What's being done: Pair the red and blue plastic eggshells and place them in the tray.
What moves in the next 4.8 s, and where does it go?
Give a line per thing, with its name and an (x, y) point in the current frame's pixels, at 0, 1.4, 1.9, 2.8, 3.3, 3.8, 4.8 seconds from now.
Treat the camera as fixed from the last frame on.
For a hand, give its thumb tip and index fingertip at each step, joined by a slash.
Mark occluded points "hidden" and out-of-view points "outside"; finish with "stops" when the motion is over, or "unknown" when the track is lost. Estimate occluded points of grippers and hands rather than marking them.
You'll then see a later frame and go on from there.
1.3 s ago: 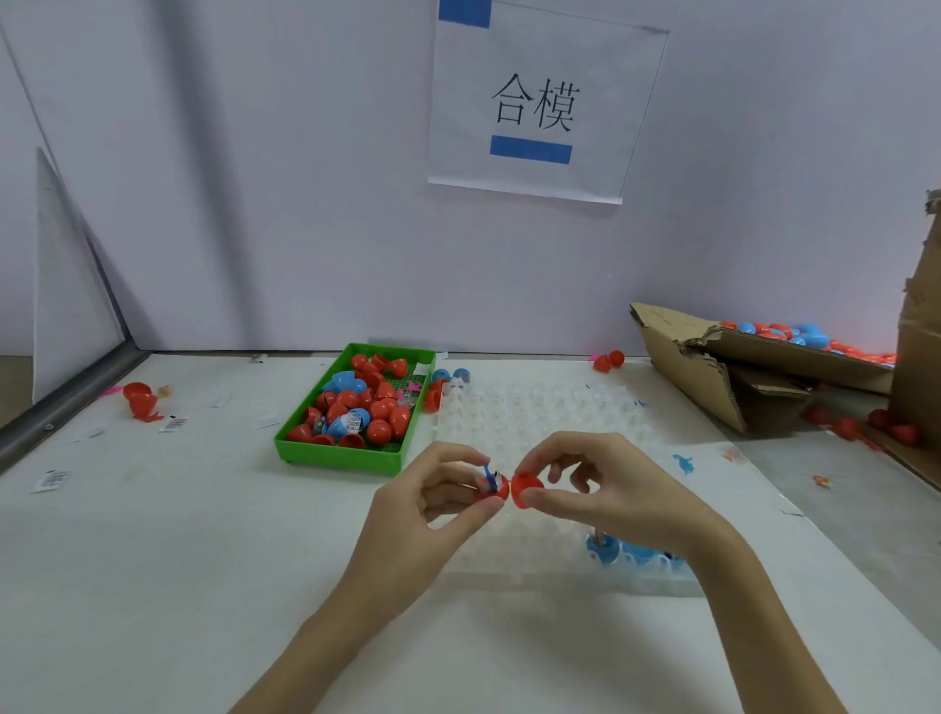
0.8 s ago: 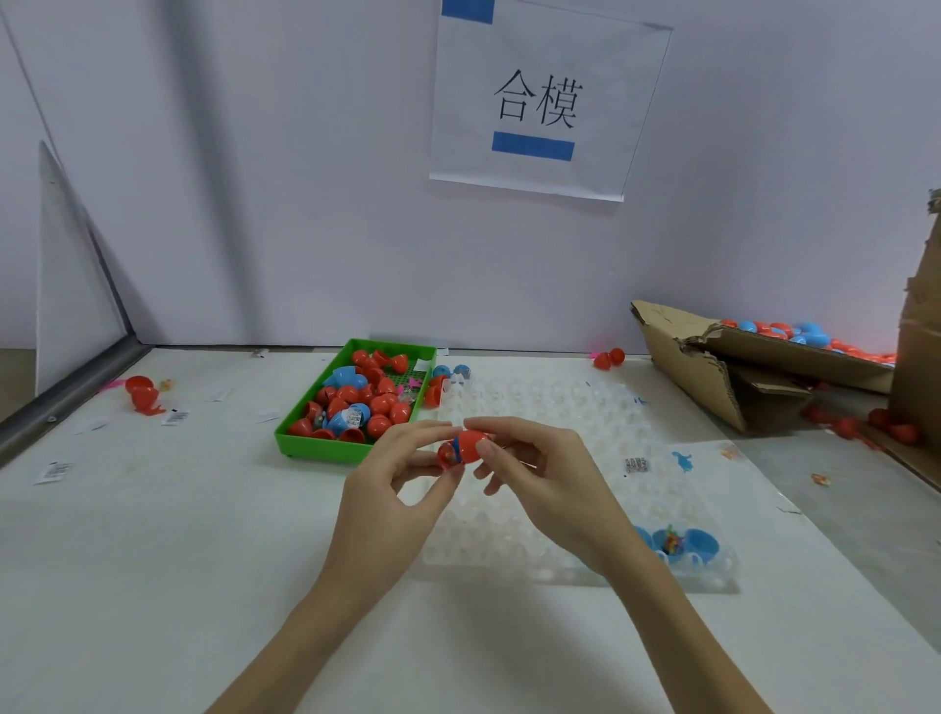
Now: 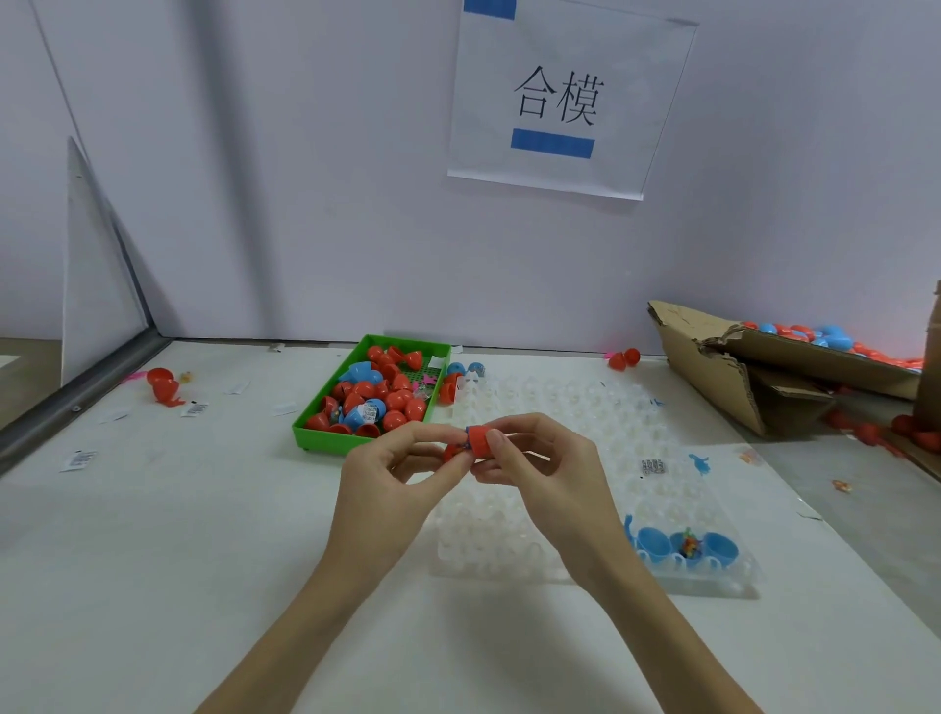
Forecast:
left hand: (471, 454)/(467, 428) (460, 439)/(460, 405) (471, 454)/(459, 403) (468, 462)/(456, 404) (469, 459)/(457, 405) (468, 461)/(456, 414) (463, 467)/(457, 422)
right hand: (492, 434)/(487, 431) (488, 433)/(482, 421) (490, 431)/(481, 419) (485, 439)/(477, 425) (490, 436)/(479, 422) (482, 447)/(477, 415) (451, 453)/(458, 427)

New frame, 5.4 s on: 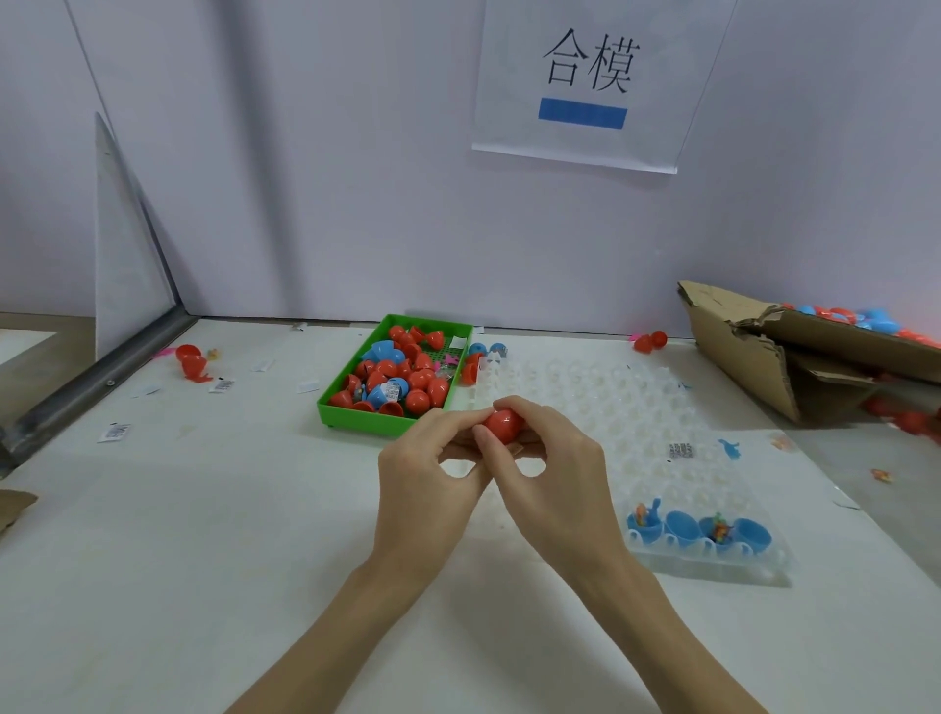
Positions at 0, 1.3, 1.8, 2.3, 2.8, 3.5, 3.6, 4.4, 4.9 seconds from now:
red plastic eggshell: (501, 425) (522, 420) hidden hidden hidden hidden hidden hidden hidden
blue plastic eggshell: (663, 527) (663, 527) (663, 527) (663, 527) (656, 485) (596, 439) (564, 471) stops
left hand: (504, 449)/(497, 408) (519, 446)/(496, 398) (507, 444)/(496, 440) (506, 449)/(492, 459) (540, 485)/(531, 466) (545, 501)/(536, 460) (538, 491)/(529, 457) (530, 485)/(524, 471) (536, 487)/(528, 477)
right hand: (481, 432)/(484, 416) (543, 389)/(481, 425) (670, 318)/(644, 314) (678, 519)/(670, 503) (652, 475)/(640, 459) (601, 427)/(588, 412) (610, 429)/(597, 407) (737, 547)/(724, 512) (752, 544)/(739, 517)

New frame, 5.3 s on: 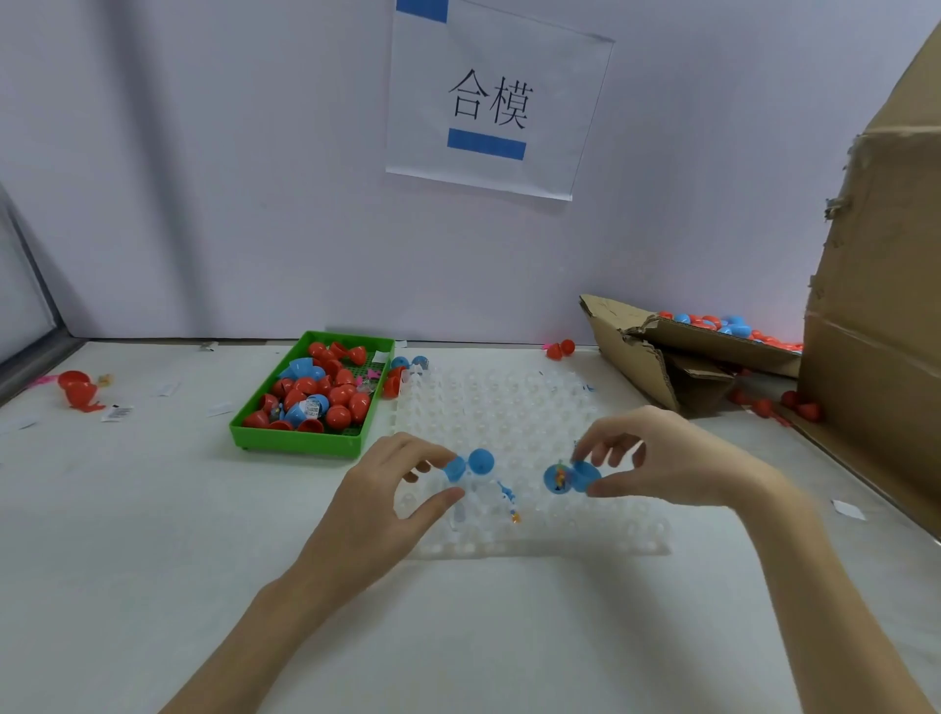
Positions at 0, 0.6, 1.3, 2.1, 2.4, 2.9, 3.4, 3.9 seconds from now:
blue plastic eggshell with toy: (570, 477) (444, 443) (442, 452) (439, 465) (434, 470) (434, 455) (430, 444) (427, 440)
small printed paper slip: (582, 445) (582, 445) (582, 445) (479, 418) (430, 458) (437, 451) (419, 443) hidden
left hand: (461, 491)/(457, 459) (433, 455)/(426, 436) (421, 455)/(430, 445) (432, 478)/(428, 468) (433, 475)/(415, 462) (433, 465)/(415, 462) (418, 456)/(405, 450) (415, 449)/(415, 434)
right hand: (585, 485)/(573, 460) (455, 455)/(454, 432) (463, 460)/(458, 431) (491, 421)/(494, 417) (446, 457)/(441, 454) (458, 442)/(436, 424) (449, 449)/(443, 425) (440, 455)/(429, 419)

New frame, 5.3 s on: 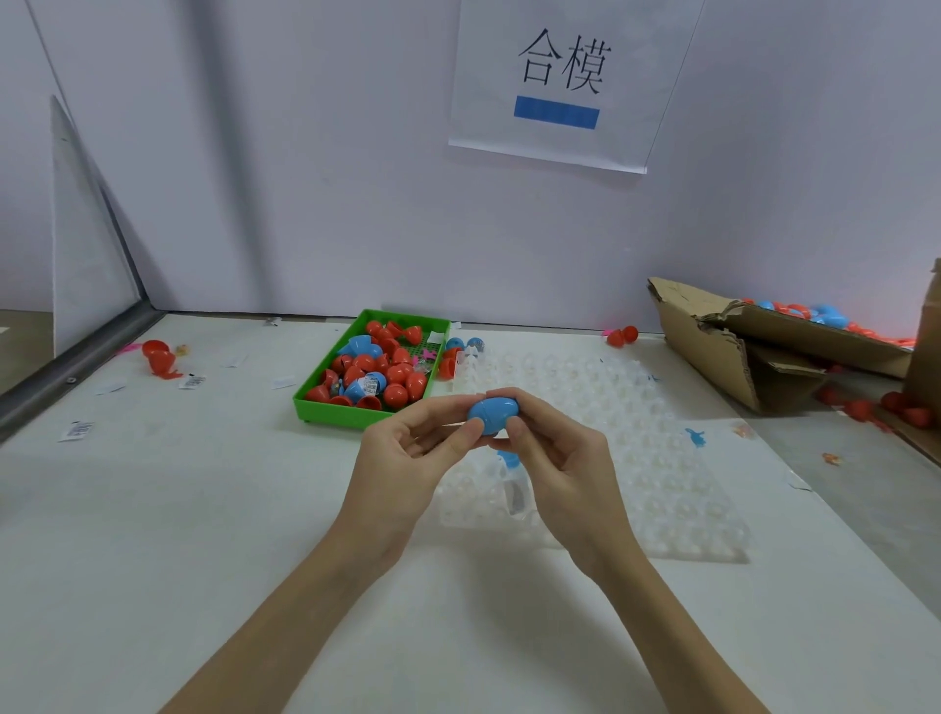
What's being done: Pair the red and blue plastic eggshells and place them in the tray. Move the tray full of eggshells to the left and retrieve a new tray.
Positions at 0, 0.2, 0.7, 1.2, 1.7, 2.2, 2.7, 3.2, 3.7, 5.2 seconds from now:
blue plastic eggshell: (510, 459) (510, 459) (510, 459) (510, 459) (510, 459) (510, 459) (510, 459) (510, 459) (443, 265) (96, 374)
blue plastic eggshell with toy: (494, 415) (490, 416) (502, 427) (496, 428) (502, 439) (500, 422) hidden hidden hidden hidden
translucent plastic egg tray: (579, 445) (579, 445) (579, 445) (579, 445) (579, 445) (579, 445) (579, 445) (587, 443) (482, 238) (171, 356)
left hand: (479, 420)/(482, 391) (481, 422)/(481, 394) (488, 428)/(489, 411) (498, 444)/(488, 427) (503, 447)/(492, 426) (467, 411)/(462, 414) (445, 435)/(440, 441) (522, 508)/(468, 417) (425, 330)/(414, 348) (152, 453)/(139, 424)
right hand: (513, 422)/(492, 396) (509, 428)/(494, 390) (477, 444)/(497, 418) (471, 447)/(488, 414) (478, 449)/(494, 429) (482, 433)/(491, 405) (693, 380)/(691, 383) (681, 449)/(696, 464) (557, 84)/(562, 139) (276, 357)/(263, 364)

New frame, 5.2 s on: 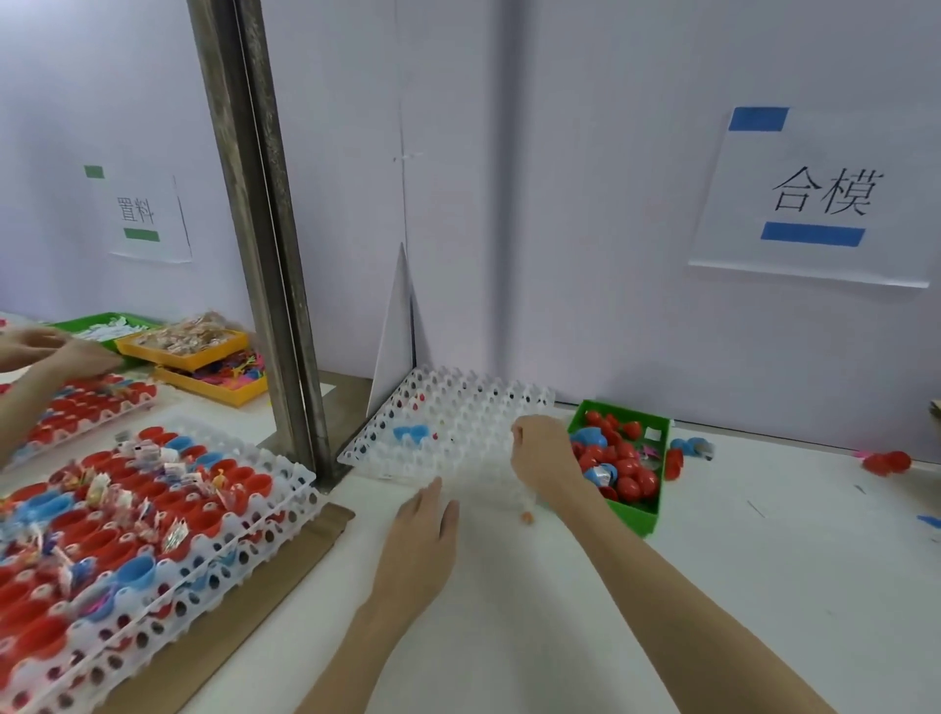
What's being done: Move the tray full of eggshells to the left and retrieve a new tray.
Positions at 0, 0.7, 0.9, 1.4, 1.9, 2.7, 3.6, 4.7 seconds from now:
tray full of red and blue eggshells: (110, 530) (110, 530) (110, 530) (110, 530) (110, 530) (110, 530) (135, 619) (191, 615)
left hand: (451, 504)/(436, 477) (335, 569)/(343, 544) unknown
right hand: (533, 440)/(520, 443) (375, 530)/(362, 522) (425, 547)/(397, 546) (500, 567)/(468, 569) (484, 556)/(452, 559) (461, 529)/(437, 533) (304, 622)/(296, 650) (412, 589)/(399, 633)

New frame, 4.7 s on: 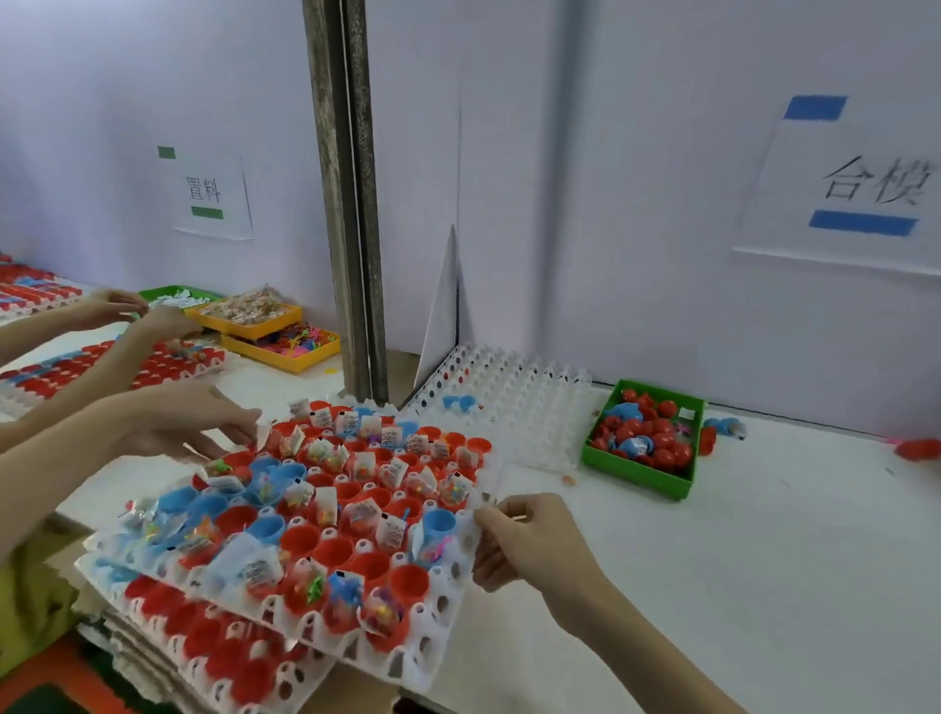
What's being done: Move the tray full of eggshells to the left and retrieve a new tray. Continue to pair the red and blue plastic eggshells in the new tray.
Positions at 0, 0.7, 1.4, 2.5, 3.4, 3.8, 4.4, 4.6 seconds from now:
tray full of red and blue eggshells: (316, 518) outside (909, 593) (896, 589) stops
red plastic eggshell with paper slip: hidden (775, 474) (775, 474) (775, 474) (787, 464) (796, 483) (825, 474) (829, 472)
left hand: (259, 417)/(248, 441) (759, 503)/(763, 528) (699, 478)/(718, 504) (732, 442)/(730, 442) (756, 450)/(762, 454) (753, 471)/(754, 478) (799, 463)/(784, 459) (818, 473)/(803, 446)
right hand: (483, 520)/(475, 553) outside outside outside outside (796, 499)/(788, 482) (824, 495)/(810, 489) (819, 497)/(808, 497)

